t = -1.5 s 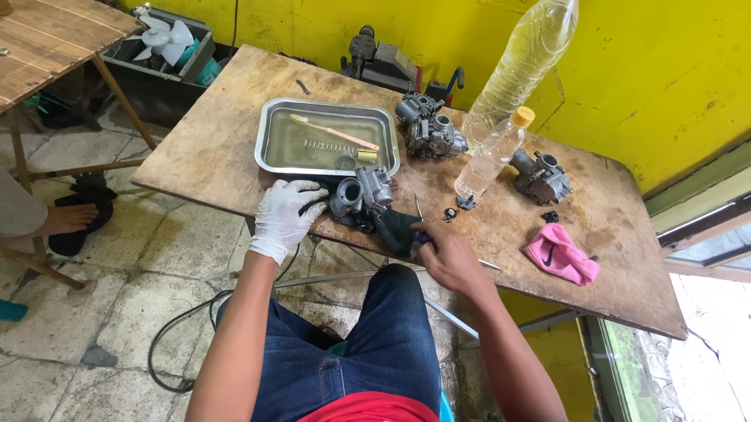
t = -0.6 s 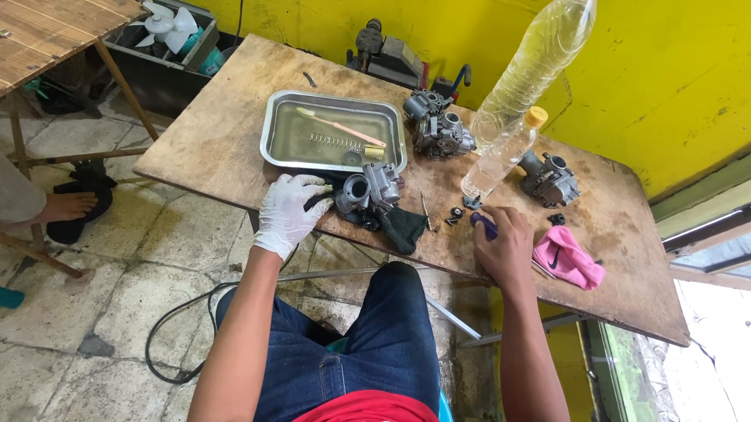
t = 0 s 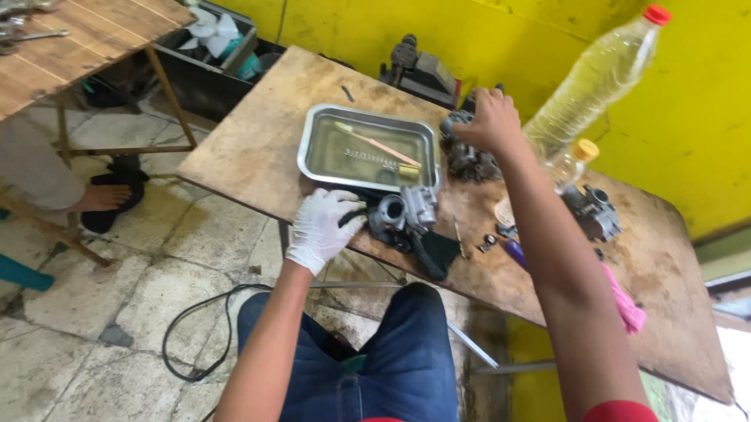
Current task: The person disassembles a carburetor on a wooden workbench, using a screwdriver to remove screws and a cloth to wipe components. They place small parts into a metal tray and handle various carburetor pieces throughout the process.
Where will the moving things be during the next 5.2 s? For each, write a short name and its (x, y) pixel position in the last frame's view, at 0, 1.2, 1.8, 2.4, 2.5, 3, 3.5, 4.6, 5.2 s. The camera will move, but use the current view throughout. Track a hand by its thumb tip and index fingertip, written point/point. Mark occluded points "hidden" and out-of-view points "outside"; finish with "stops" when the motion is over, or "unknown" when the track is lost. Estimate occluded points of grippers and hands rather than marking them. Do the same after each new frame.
dark grey carburetor: (460, 125) (475, 89) (458, 249) (446, 254) (446, 255) (460, 261) (463, 262) (448, 253) (453, 255)
left hand: (363, 218)/(362, 210) (366, 213)/(368, 202) (364, 217)/(362, 206) (365, 220)/(359, 188) (365, 221)/(359, 189) (338, 197)/(333, 172) (416, 266)/(404, 206) (444, 283)/(450, 226) (453, 284)/(461, 232)
right hand: (451, 130)/(475, 98) (456, 112)/(493, 70) (435, 277)/(475, 244) (426, 287)/(495, 225) (426, 288)/(496, 227) (435, 285)/(510, 251) (454, 299)/(477, 290) (460, 269)/(453, 247) (503, 250)/(497, 236)

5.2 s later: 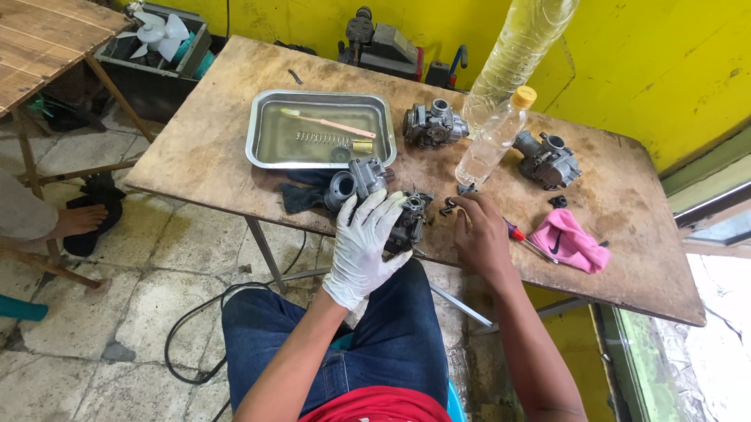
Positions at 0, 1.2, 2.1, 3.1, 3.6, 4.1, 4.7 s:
small grey metal cover: (467, 189) (467, 189) (467, 189) (467, 189) (467, 191) (413, 212) (396, 215)
small round black diaphragm: (451, 203) (451, 203) (451, 203) (471, 195) (462, 212) (462, 212) hidden
left hand: (412, 251)/(407, 199) (407, 249)/(388, 214) (407, 249)/(386, 215) (406, 250)/(383, 216) stops
right hand: (460, 213)/(452, 200) (484, 211)/(483, 195) (472, 201)/(467, 188) (474, 204)/(475, 202) (472, 197)/(472, 185) (426, 207)/(419, 200) (408, 213)/(401, 208)

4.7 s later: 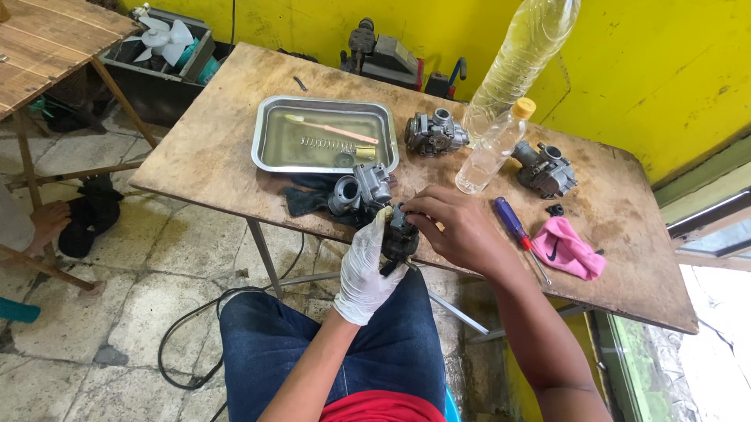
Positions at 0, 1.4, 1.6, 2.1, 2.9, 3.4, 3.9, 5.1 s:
right hand: (410, 216)/(404, 211) (455, 222)/(452, 212) (454, 224)/(449, 211) (451, 224)/(446, 219) (453, 223)/(453, 219) (459, 221)/(459, 211) (457, 226)/(452, 214) (406, 215)/(401, 215)

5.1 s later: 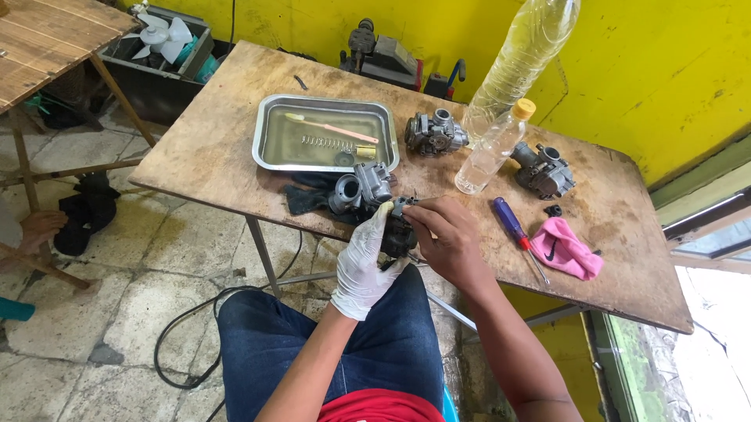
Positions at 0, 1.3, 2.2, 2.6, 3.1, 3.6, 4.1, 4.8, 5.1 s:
small dark screw: (444, 215) (444, 215) (444, 215) (444, 215) (439, 218) (445, 216) (445, 199) (419, 191) (415, 193)
right hand: (408, 213)/(403, 213) (427, 212)/(411, 205) (436, 220)/(411, 209) (475, 209)/(464, 198) (444, 232)/(435, 220) (453, 220)/(448, 210) (448, 201)/(447, 195) (421, 194)/(419, 186) (422, 194)/(415, 190)

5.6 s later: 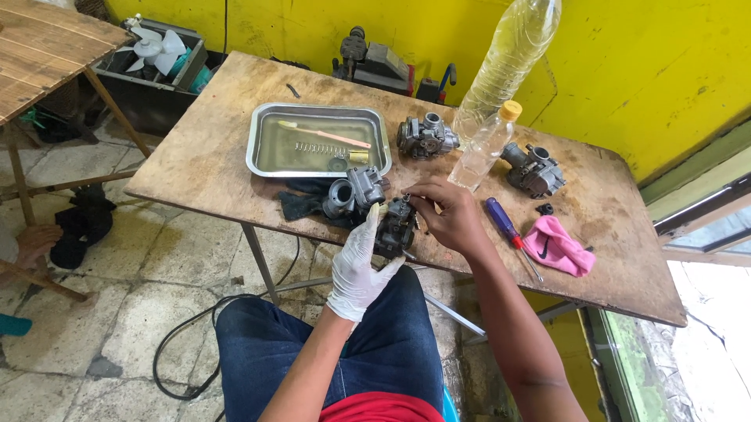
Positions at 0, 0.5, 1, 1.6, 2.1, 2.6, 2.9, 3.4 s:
purple-handled screwdriver: (509, 231) (509, 231) (509, 231) (508, 232) (498, 232) (481, 210) (490, 182) (433, 154)
right hand: (412, 198)/(406, 193) (420, 196)/(408, 183) (483, 199)/(487, 186) (508, 244)/(517, 230) (500, 244)/(506, 234) (483, 224)/(477, 210) (475, 194)/(478, 165) (433, 170)/(442, 139)

